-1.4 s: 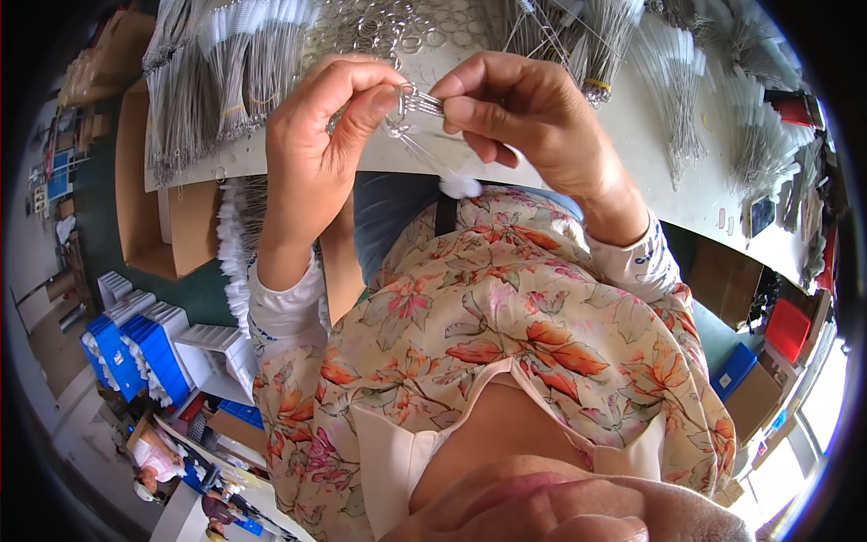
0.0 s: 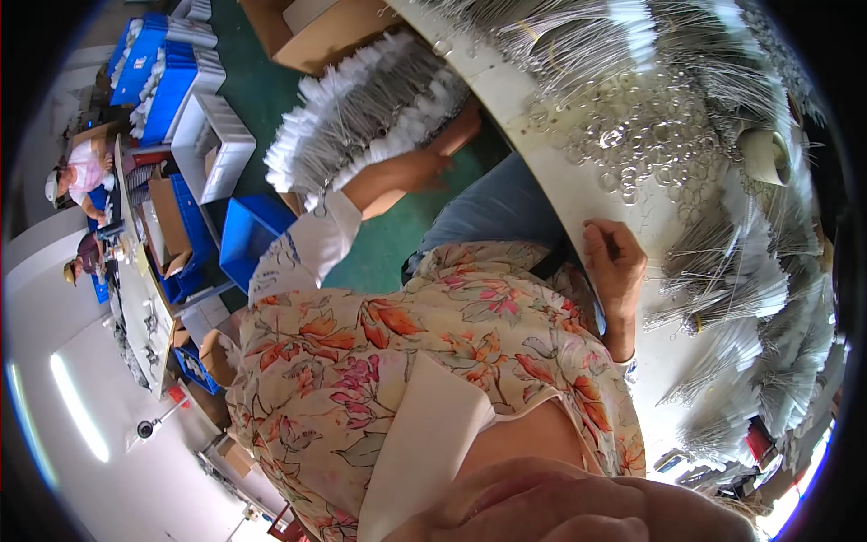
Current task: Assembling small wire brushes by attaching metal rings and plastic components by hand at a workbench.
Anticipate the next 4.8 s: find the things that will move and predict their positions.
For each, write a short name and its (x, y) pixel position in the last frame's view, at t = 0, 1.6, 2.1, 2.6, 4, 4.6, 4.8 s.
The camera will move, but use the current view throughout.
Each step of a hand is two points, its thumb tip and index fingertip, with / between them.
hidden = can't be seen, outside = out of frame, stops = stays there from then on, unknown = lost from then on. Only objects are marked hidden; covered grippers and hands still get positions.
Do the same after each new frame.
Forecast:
bunch of white-bristled wire brushes: hidden hidden (734, 32) hidden (684, 420) (610, 410) (669, 421)
right hand: (593, 230)/(592, 225) (803, 203)/(801, 206) unknown

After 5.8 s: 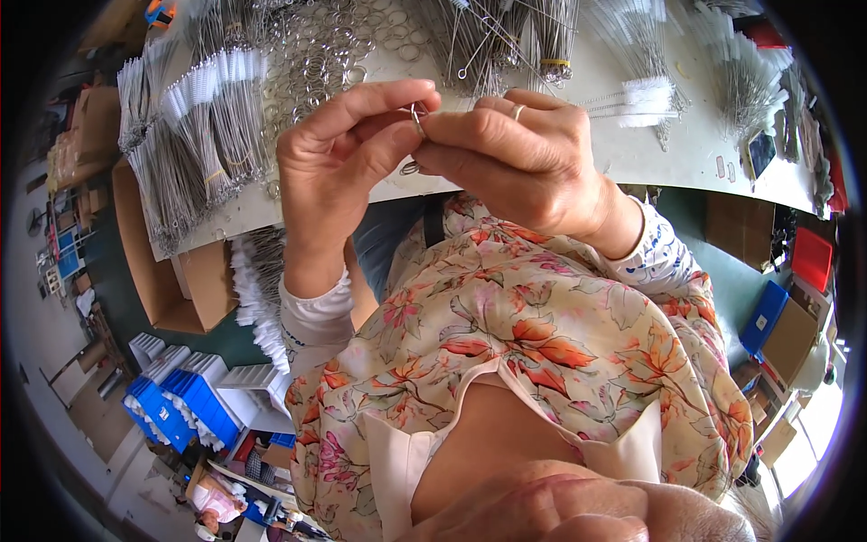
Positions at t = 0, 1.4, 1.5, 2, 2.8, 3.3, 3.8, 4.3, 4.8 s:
bunch of white-bristled wire brushes: (583, 110) (453, 139) stops
metal ring: (417, 119) (367, 160) stops
left hand: (405, 126)/(409, 86) (213, 112)/(201, 117) (207, 117)/(199, 122) (220, 103)/(215, 107) (221, 90)/(218, 93) (164, 179)/(162, 182) (141, 189)/(141, 183) (324, 34)/(344, 20) (514, 88)/(512, 78)
right hand: (462, 166)/(436, 150) (417, 94)/(416, 79) (457, 32)/(460, 21) outside (657, 32)/(661, 30) (769, 78)/(760, 76) (686, 49)/(687, 46) outside (561, 41)/(518, 38)

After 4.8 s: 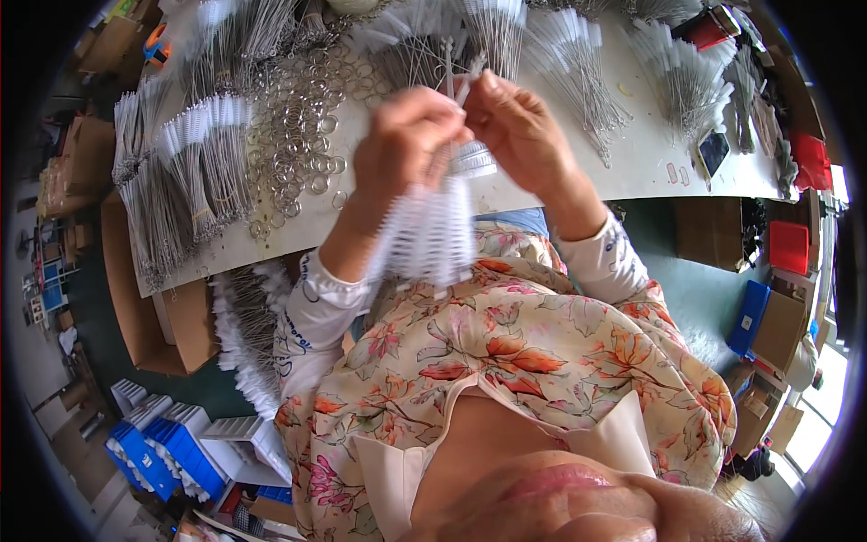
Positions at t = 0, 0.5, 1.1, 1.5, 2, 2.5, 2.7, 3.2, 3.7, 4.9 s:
bunch of white-bristled wire brushes: (454, 163) (454, 163) (409, 178) (383, 193) (385, 183) (376, 172) (366, 172) (336, 204) (294, 227) hidden
metal ring: (340, 201) (340, 201) (339, 201) (328, 194) (338, 165) (337, 139) (329, 158) (303, 168) (254, 192) hidden
bunch of thin wire brushes: (433, 190) (626, 135) (620, 154) (440, 175) (399, 157) (379, 160) (371, 149) (356, 181) (319, 221) hidden
left hand: (460, 125)/(457, 116) (452, 178)/(451, 163) (343, 207)/(331, 198) (314, 189)/(318, 181) (334, 176)/(330, 146) (309, 147)/(316, 104) (324, 150)/(327, 129) (285, 165)/(302, 152) (215, 198)/(242, 183) (321, 260)/(326, 238)
right hand: (498, 78)/(463, 82) (572, 154)/(575, 155) (539, 171)/(535, 169) (371, 211)/(371, 207) (372, 163)/(368, 172) (357, 149)/(355, 145) (354, 145)/(348, 137) (337, 172)/(331, 169) (317, 202)/(309, 187) (369, 187)/(364, 186)

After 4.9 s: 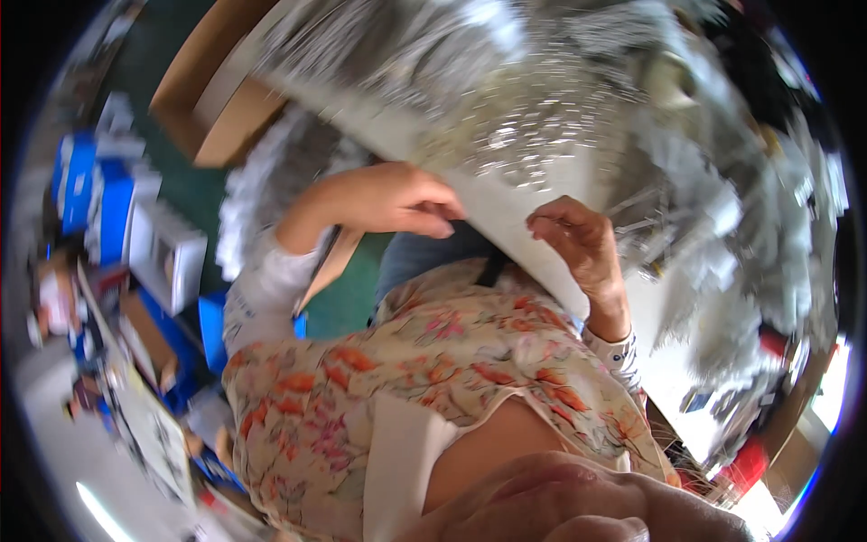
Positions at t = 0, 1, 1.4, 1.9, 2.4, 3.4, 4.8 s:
bunch of white-bristled wire brushes: hidden hidden hidden outside outside (726, 163) (663, 354)
left hand: (445, 228)/(460, 210) outside outside outside outside (727, 224)/(729, 214) (574, 315)/(591, 310)
right hand: (541, 227)/(537, 219) (718, 115)/(720, 122) (761, 123)/(754, 122) (723, 132)/(724, 137) (767, 208)/(764, 208) (752, 205)/(739, 191) (630, 344)/(628, 340)

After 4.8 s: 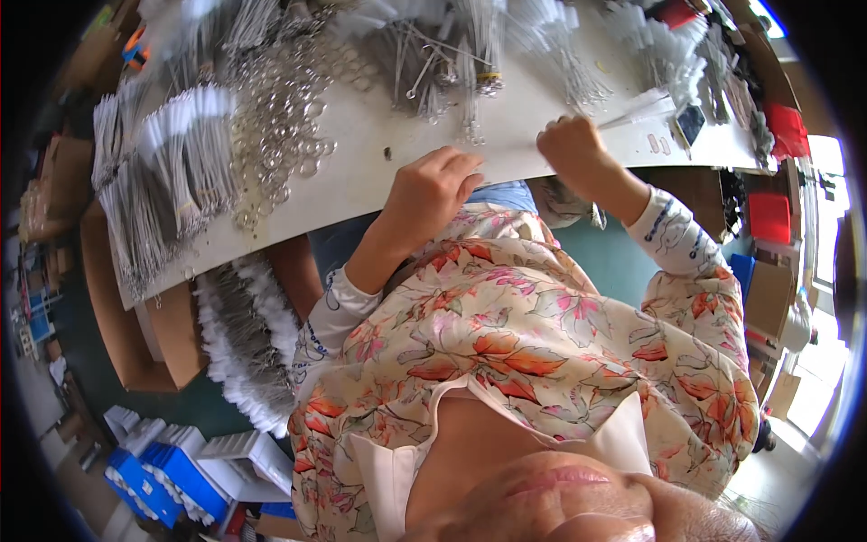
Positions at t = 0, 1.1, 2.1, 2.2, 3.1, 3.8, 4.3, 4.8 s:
bunch of white-bristled wire brushes: (610, 123) (457, 102) (416, 120) (414, 118) (423, 137) (410, 144) stops
metal ring: hidden (364, 101) (376, 135) (372, 132) hidden (328, 164) stops
left hand: (477, 180)/(480, 161) (343, 95)/(354, 98) (367, 141)/(364, 99) (367, 139)/(364, 96) (221, 123)/(204, 130) (214, 132)/(208, 136) (116, 210)/(112, 217) (117, 232)/(120, 234)
right hand: (562, 146)/(557, 145) (418, 105)/(412, 106) (396, 128)/(386, 132) (390, 121)/(379, 129) (354, 169)/(347, 162) (418, 20)/(420, 17) (584, 2)/(575, 8) (551, 44)/(553, 44)

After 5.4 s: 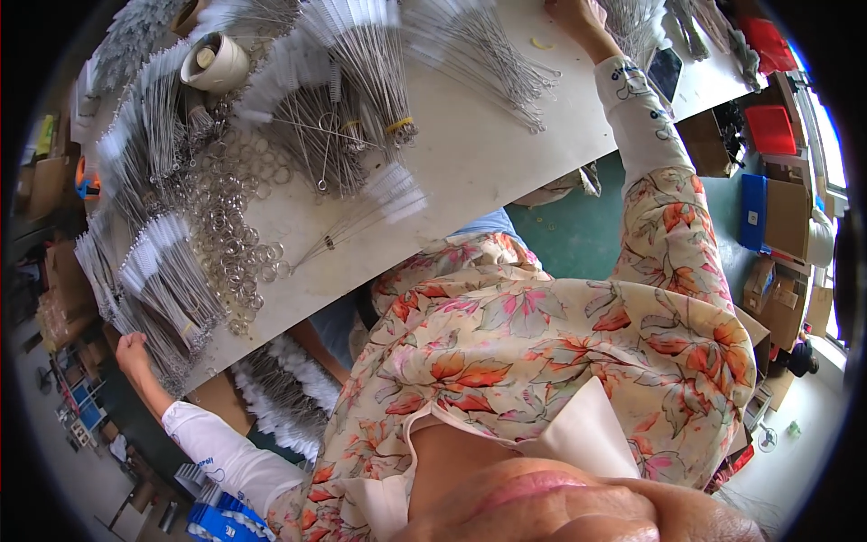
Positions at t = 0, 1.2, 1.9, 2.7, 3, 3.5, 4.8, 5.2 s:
bunch of white-bristled wire brushes: (352, 228) (352, 228) (352, 228) (352, 228) (352, 228) (352, 228) (352, 228) (361, 211)
bunch of thin wire brushes: hidden (215, 261) (364, 183) (365, 204) (505, 167) (581, 140) (446, 242) (451, 191)
left hand: (137, 333)/(139, 336) (230, 196)/(218, 194) (228, 229)/(207, 229) (185, 181)/(205, 152) (411, 181)/(420, 156) (484, 132)/(489, 127) (436, 265)/(414, 244) (300, 254)/(291, 257)
right hand: (554, 4)/(558, 6) (308, 157)/(278, 150) (326, 145)/(310, 163) (314, 224)/(319, 226) (457, 183)/(451, 181) (549, 134)/(543, 135) (438, 238)/(439, 242) (408, 218)/(405, 213)

